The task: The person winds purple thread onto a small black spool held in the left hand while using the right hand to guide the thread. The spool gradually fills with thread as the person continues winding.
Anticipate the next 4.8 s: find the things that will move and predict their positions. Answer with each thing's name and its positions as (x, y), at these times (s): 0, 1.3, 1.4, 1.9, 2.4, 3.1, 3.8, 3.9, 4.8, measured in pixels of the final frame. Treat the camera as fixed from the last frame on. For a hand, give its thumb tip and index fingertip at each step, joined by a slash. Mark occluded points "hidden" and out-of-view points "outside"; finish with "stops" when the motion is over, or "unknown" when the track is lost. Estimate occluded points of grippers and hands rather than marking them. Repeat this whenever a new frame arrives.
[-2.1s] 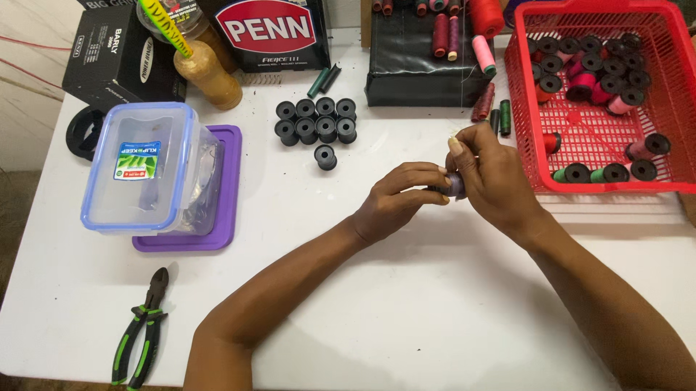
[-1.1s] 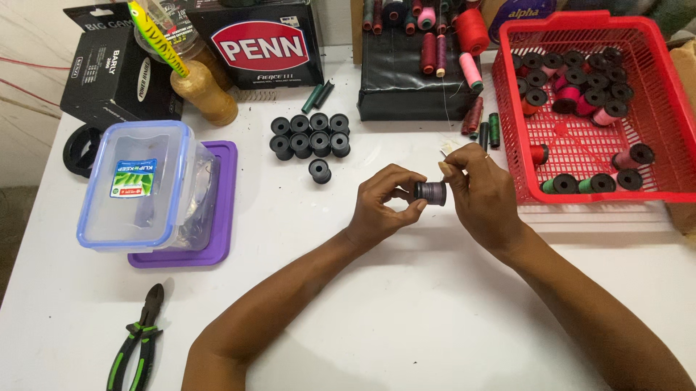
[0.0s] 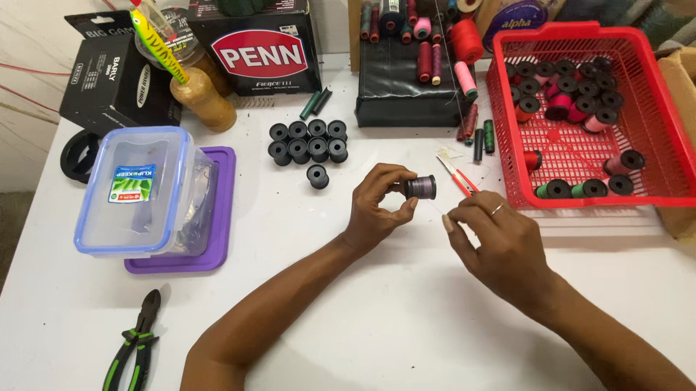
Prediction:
small black spool with purple thread: (420, 188) (422, 192) (423, 193) (423, 190) (423, 191) (424, 194) (428, 197) stops
left hand: (416, 197)/(411, 176) (418, 198)/(416, 178) (420, 200)/(417, 179) (417, 198)/(414, 177) (421, 198)/(417, 178) (421, 201)/(418, 180) (424, 207)/(422, 185) stops
right hand: (451, 220)/(454, 217) (447, 183)/(449, 184) (445, 168)/(448, 167) (435, 185)/(432, 184) (452, 212)/(453, 214) (435, 168)/(437, 165) (457, 207)/(453, 214) (456, 190)/(453, 194) (433, 230)/(432, 225)

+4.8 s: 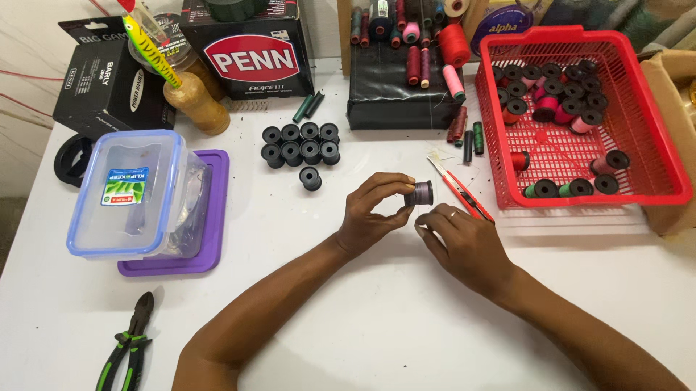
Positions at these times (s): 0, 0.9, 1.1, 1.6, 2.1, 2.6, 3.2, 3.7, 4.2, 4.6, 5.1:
small black spool with purple thread: (419, 193) (425, 205) (425, 204) (423, 196) (428, 204) (431, 202) (425, 201) (419, 198) (415, 196) stops
left hand: (413, 204)/(413, 188) (418, 210)/(422, 207) (418, 210)/(421, 206) (416, 203)/(421, 197) (417, 208)/(424, 205) (417, 208)/(428, 213) (423, 211)/(418, 190) (416, 207)/(414, 186) (413, 205)/(410, 182) (406, 197)/(401, 178) (410, 200)/(405, 179)
right hand: (423, 229)/(421, 224) (429, 155)/(433, 154) (422, 170)/(426, 168) (432, 230)/(429, 228) (441, 180)/(449, 178) (437, 164)/(438, 167) (435, 172)/(435, 176) (437, 168)/(442, 169) (423, 179)/(421, 181) (419, 234)/(416, 231) (437, 183)/(440, 185)

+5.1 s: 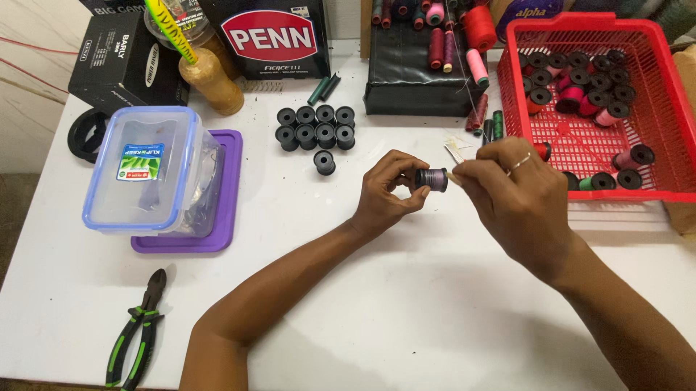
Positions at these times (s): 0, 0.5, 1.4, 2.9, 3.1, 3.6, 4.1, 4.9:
right hand: (461, 169)/(464, 171) (441, 130)/(448, 132) (458, 182)/(458, 182) (453, 166)/(464, 163) (452, 116)/(462, 118) (432, 175)/(432, 169) (446, 233)/(446, 228) (441, 131)/(443, 130)

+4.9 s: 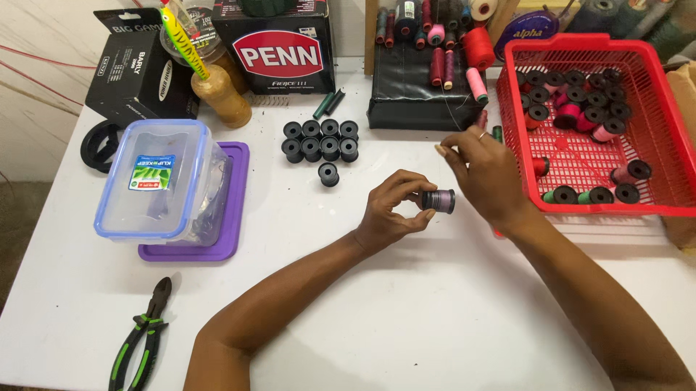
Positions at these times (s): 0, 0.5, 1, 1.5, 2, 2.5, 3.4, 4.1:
right hand: (442, 146)/(444, 145) (436, 231)/(435, 227) (458, 177)/(462, 176) (437, 175)/(438, 173) (453, 230)/(454, 228) (447, 159)/(451, 162) (445, 232)/(446, 233) (448, 144)/(450, 143)

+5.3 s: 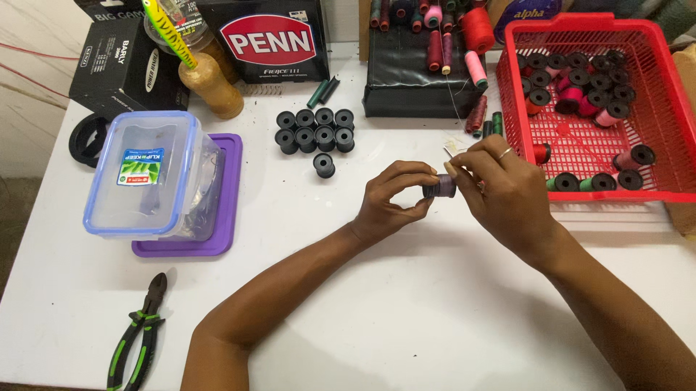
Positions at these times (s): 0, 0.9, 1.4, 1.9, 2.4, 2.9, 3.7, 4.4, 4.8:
right hand: (455, 162)/(458, 163) (450, 158)/(452, 162) (433, 170)/(432, 172) (450, 225)/(449, 224) (457, 141)/(461, 141) (442, 187)/(447, 187) (460, 150)/(466, 154) (441, 215)/(443, 215) (459, 210)/(466, 210)

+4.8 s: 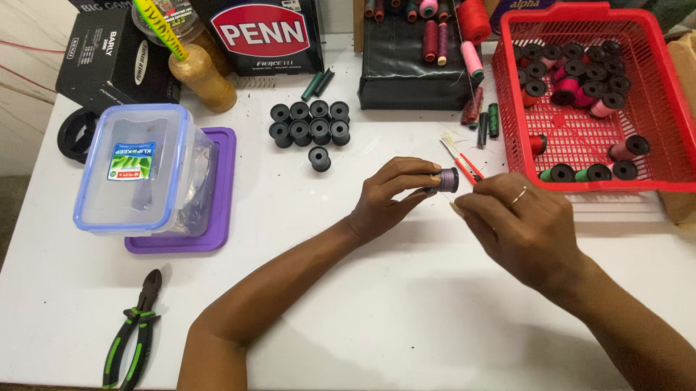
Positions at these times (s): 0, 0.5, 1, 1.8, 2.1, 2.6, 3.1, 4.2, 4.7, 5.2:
right hand: (457, 202)/(464, 201) (454, 127)/(457, 126) (437, 207)/(437, 205) (453, 125)/(459, 128) (444, 152)/(443, 148) (445, 218)/(443, 214) (464, 158)/(466, 157) (448, 219)/(448, 218) (458, 153)/(468, 154) (446, 138)/(451, 138)

